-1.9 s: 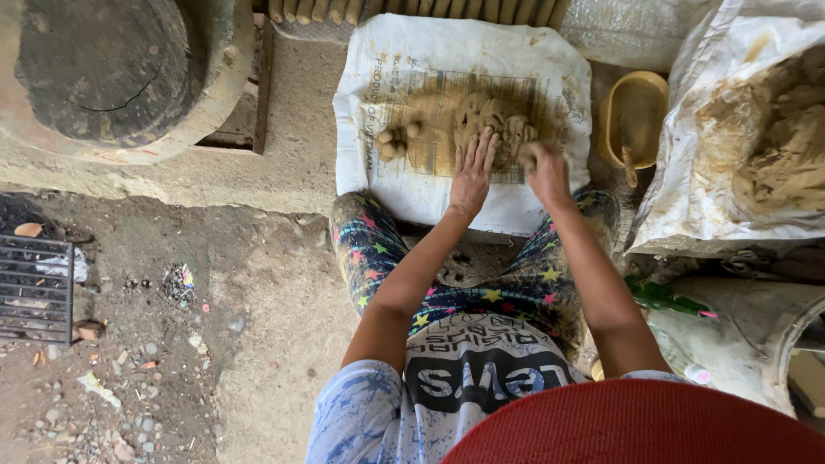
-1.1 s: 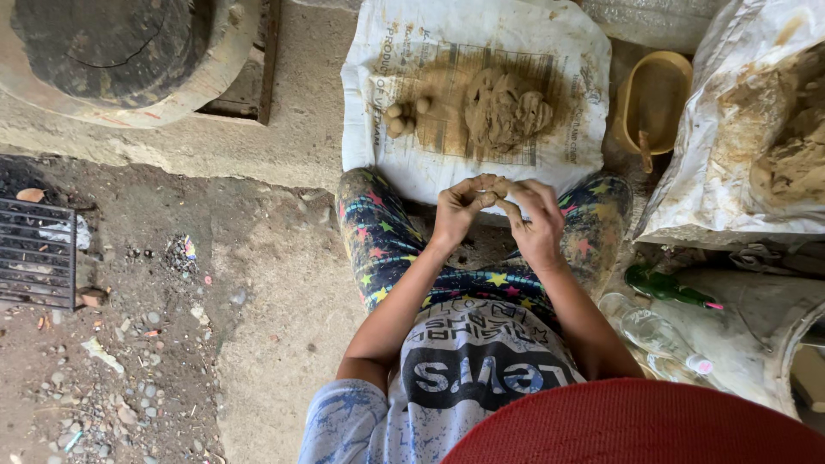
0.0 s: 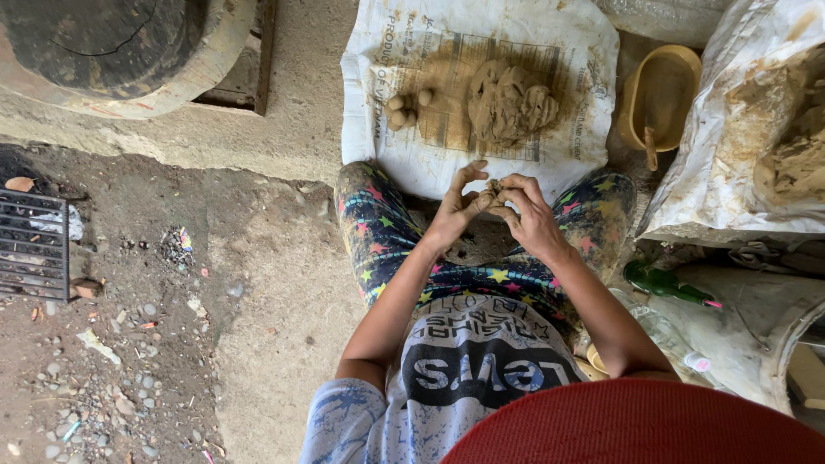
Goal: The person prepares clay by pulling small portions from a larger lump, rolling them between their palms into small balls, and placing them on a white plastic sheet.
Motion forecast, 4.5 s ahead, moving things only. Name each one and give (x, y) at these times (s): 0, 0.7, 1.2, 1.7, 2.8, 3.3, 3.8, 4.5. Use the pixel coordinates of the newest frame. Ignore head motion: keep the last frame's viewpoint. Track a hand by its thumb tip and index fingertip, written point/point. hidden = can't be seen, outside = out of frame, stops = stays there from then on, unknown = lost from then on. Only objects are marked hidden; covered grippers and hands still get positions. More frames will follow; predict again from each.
small clay ball: (492, 193) (487, 191) (485, 202) (471, 211) (463, 210) (481, 213) (483, 229) hidden
left hand: (487, 200)/(483, 169) (475, 189)/(484, 174) (480, 195)/(485, 193) (469, 196)/(469, 177) (440, 183)/(467, 172) (473, 196)/(471, 174) (452, 192)/(494, 176) (461, 200)/(495, 172)
right hand: (496, 213)/(501, 197) (610, 205)/(608, 192) (677, 244)/(690, 249) (577, 160)/(607, 136) (457, 215)/(458, 208) (466, 222)/(485, 198) (471, 201)/(482, 140) (460, 242)/(459, 170)

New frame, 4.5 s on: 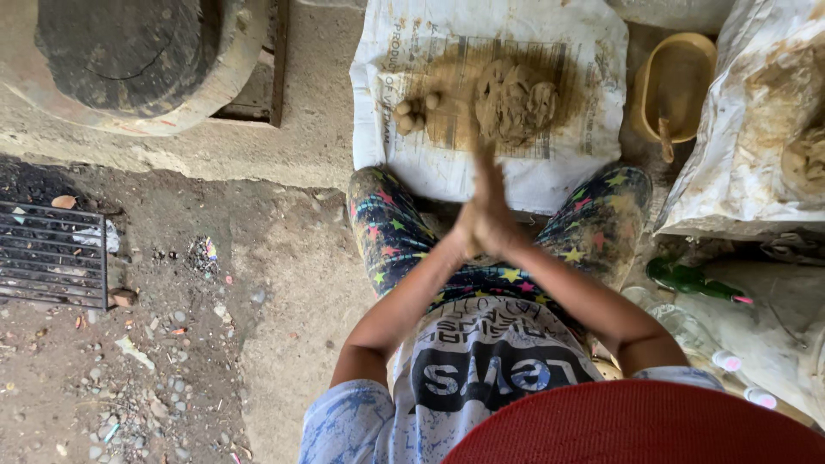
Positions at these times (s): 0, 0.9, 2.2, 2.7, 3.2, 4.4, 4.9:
small clay ball: hidden (490, 209) (469, 176) (447, 144) (427, 114) stops
small clay ball: hidden hidden hidden hidden (542, 95) (495, 196) (466, 197)
left hand: (465, 196)/(502, 167) (480, 173)/(503, 163) (466, 165)/(474, 154) (423, 111)/(427, 91) (499, 145)/(512, 102) (495, 154)/(523, 180) (461, 166)/(476, 162)
right hand: (462, 237)/(460, 165) (491, 162)/(502, 148) (549, 169)/(569, 126) (589, 190)/(619, 163) (535, 107)/(546, 74) (496, 199)/(495, 190) (551, 106)/(558, 87)

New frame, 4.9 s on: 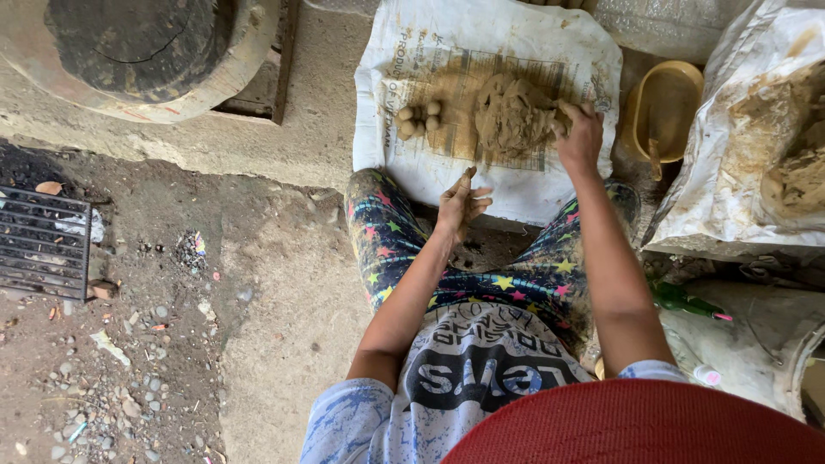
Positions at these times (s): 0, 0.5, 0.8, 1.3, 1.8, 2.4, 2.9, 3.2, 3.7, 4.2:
small clay ball: (467, 206) (462, 202) (470, 206) hidden hidden hidden hidden (503, 190) (446, 134) (446, 104)
left hand: (464, 176)/(477, 173) (451, 171)/(466, 161) (470, 181)/(472, 160) (484, 188)/(501, 176) (447, 202)/(480, 181) (461, 185)/(508, 173) (475, 189)/(507, 179) (442, 172)/(504, 176) (359, 216)/(403, 194) (322, 249)/(362, 220)
right hand: (551, 124)/(559, 107) (505, 173)/(505, 173) (475, 202)/(488, 187) (477, 198)/(486, 151) (456, 198)/(453, 159) (473, 201)/(473, 151) (463, 226)/(468, 163) (487, 179)/(502, 158) (447, 145)/(447, 131) (448, 114)/(447, 83)

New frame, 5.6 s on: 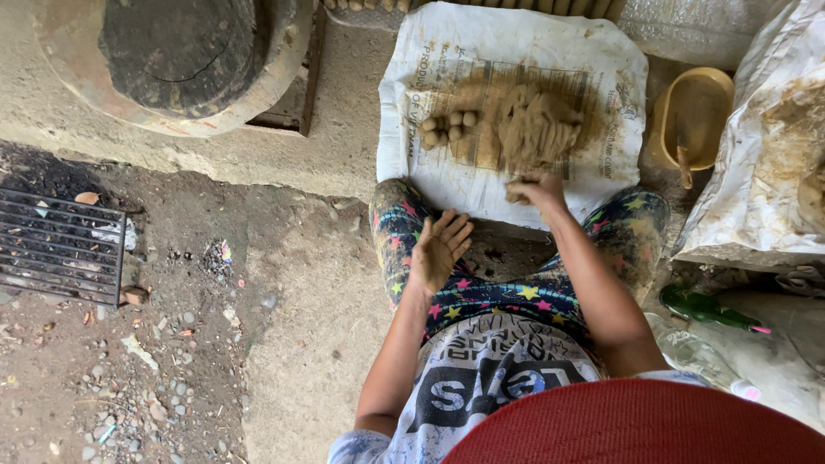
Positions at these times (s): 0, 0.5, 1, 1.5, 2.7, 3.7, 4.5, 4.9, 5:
small clay ball: (518, 191) (482, 228) (491, 226) (461, 230) (478, 222) hidden hidden (499, 212) (494, 209)
left hand: (423, 220)/(452, 210) (466, 201)/(502, 200) (482, 207)/(495, 228) (447, 190)/(453, 221) (454, 197)/(482, 194) (468, 200)/(501, 183) (470, 194)/(530, 187) (443, 186)/(511, 188) (437, 187)/(505, 188)
right hand: (510, 186)/(515, 185) (481, 237)/(485, 224) (487, 242)/(490, 232) (539, 147)/(554, 144) (469, 237)/(482, 222) (456, 250)/(458, 187) (465, 221)/(476, 159) (498, 202)/(505, 173) (491, 218)/(496, 192)

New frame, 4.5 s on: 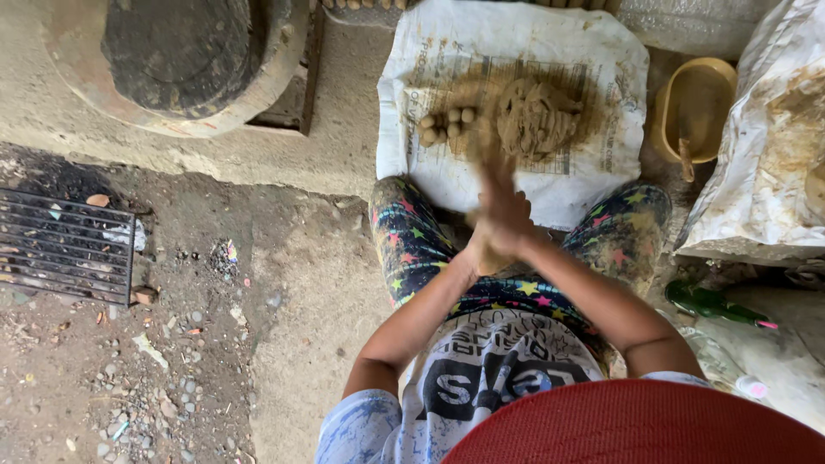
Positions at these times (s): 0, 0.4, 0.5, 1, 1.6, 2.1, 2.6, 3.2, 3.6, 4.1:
small clay ball: hidden (496, 209) (491, 207) (469, 142) (465, 134) stops
small piece of clay: hidden hidden hidden hidden hidden hidden (530, 164) (491, 218) (496, 227) (503, 229)
left hand: (467, 193)/(527, 186) (441, 185)/(509, 187) (435, 187)/(503, 187) (351, 255)/(391, 227) (378, 248)/(417, 228) (392, 245)/(429, 227) (422, 229)/(461, 215) (459, 216)/(484, 208) (487, 231)/(502, 217) (492, 220)/(511, 207)
right hand: (462, 219)/(472, 158) (495, 201)/(502, 172) (490, 217)/(493, 191) (470, 150)/(473, 131) (490, 157)/(502, 140) (536, 167)/(533, 147) (527, 163)/(531, 161) (494, 230)/(491, 215) (498, 240)/(494, 228) (504, 239)/(502, 228)

